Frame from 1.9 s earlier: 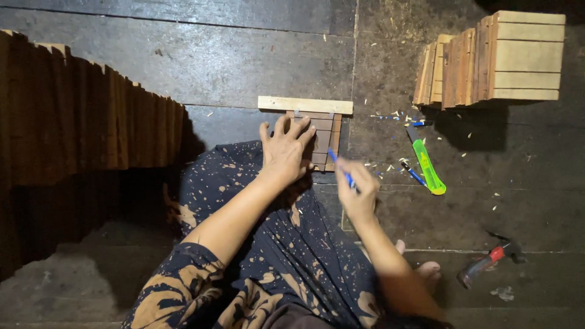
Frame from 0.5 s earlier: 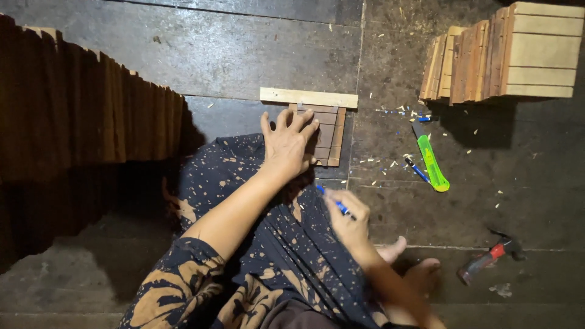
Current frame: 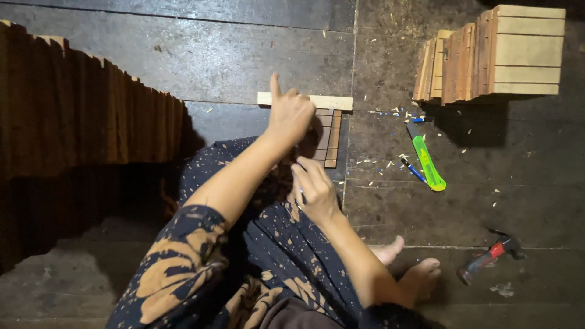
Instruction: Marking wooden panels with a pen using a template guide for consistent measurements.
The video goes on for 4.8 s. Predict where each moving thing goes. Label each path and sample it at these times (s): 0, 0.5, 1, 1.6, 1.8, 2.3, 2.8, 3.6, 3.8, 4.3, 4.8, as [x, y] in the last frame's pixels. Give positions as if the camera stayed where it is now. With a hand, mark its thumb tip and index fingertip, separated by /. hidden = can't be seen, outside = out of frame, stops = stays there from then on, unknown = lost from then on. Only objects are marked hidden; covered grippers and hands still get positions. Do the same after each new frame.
blue pen: [301, 190] hidden hidden hidden hidden hidden hidden [331, 119] [323, 115] [324, 105] [342, 95]
left hand: [305, 105]/[305, 108] [308, 102]/[315, 70] [307, 120]/[318, 68] [305, 107]/[318, 70] [305, 111]/[318, 68] [308, 119]/[319, 68] [311, 117]/[320, 74] [296, 139]/[306, 121] [293, 142]/[307, 123] [298, 149]/[305, 123] [296, 152]/[305, 123]
right hand: [296, 173]/[294, 164] [285, 132]/[288, 121] [288, 194]/[287, 193] [290, 133]/[295, 113] [295, 143]/[292, 130] [292, 182]/[290, 174] [296, 187]/[295, 190] [319, 113]/[323, 110] [311, 112]/[314, 108] [313, 106]/[314, 98] [336, 100]/[331, 94]

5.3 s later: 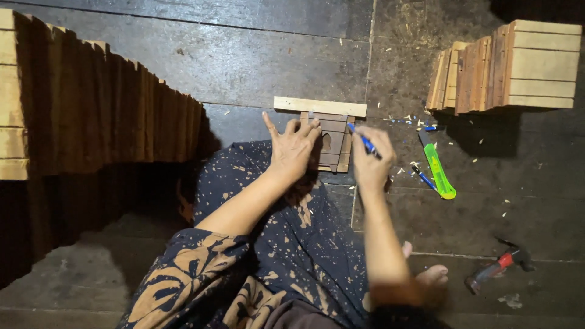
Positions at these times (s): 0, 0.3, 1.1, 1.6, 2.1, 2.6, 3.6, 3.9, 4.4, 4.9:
blue pen: [365, 142] [338, 168] [340, 162] [340, 161] [341, 165] [344, 151] [333, 151] [332, 148] [331, 151] [332, 153]
left hand: [309, 157]/[318, 130] [310, 157]/[318, 128] [309, 164]/[315, 131] [310, 164]/[316, 132] [311, 163]/[316, 130] [311, 162]/[316, 128] [308, 155]/[318, 128] [313, 151]/[318, 130] [310, 140]/[321, 131] [310, 141]/[321, 131]
right hand: [354, 133]/[354, 129] [339, 147]/[338, 144] [331, 155]/[330, 154] [328, 156]/[328, 156] [330, 161]/[328, 160] [334, 156]/[333, 152] [322, 156]/[322, 156] [321, 148]/[321, 152] [319, 156]/[317, 162] [319, 159]/[317, 162]

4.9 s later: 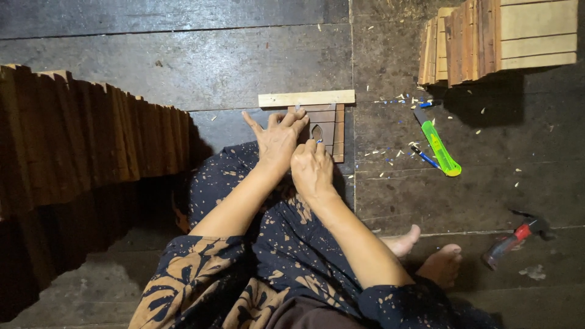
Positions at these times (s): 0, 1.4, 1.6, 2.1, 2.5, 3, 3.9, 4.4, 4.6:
blue pen: [319, 143] [332, 115] [324, 115] [363, 145] [334, 149] [333, 150] [327, 192] [316, 206] [319, 206]
left hand: [296, 134]/[307, 122] [302, 154]/[302, 119] stops
right hand: [306, 151]/[306, 154] [320, 126]/[320, 124] [317, 129]/[314, 131] [345, 140]/[346, 134] [323, 137]/[320, 137] [319, 143]/[316, 144] [319, 178]/[314, 175] [304, 186]/[299, 183] [303, 189]/[298, 186]

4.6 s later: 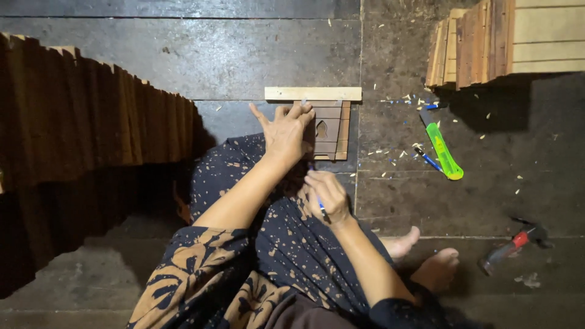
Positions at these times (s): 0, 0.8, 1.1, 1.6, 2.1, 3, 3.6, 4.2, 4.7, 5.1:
blue pen: [320, 201] [347, 174] [324, 147] [377, 152] [370, 145] [370, 145] [395, 151] [391, 145] [525, 89] [560, 48]
dark brown cutout template: [321, 129] [321, 129] [324, 124] [371, 132] [382, 138] stops
brown grooved wooden panel: [321, 131] [321, 131] [321, 131] [323, 133] [332, 133] [318, 144] outside outside hidden hidden
left hand: [307, 148]/[309, 111] [308, 148]/[313, 110] [305, 143]/[313, 109] [307, 122]/[307, 99] [314, 129]/[310, 114] [312, 125]/[309, 109] outside outside [201, 188]/[182, 171] [296, 169]/[301, 152]
right hand: [304, 183]/[300, 179] [347, 168]/[341, 156] [323, 155]/[324, 132] [371, 162]/[378, 146] [367, 146]/[373, 145] [353, 152]/[360, 142] [382, 157]/[385, 144] [380, 154]/[389, 143] [473, 91]/[533, 74] [487, 56]/[579, 31]

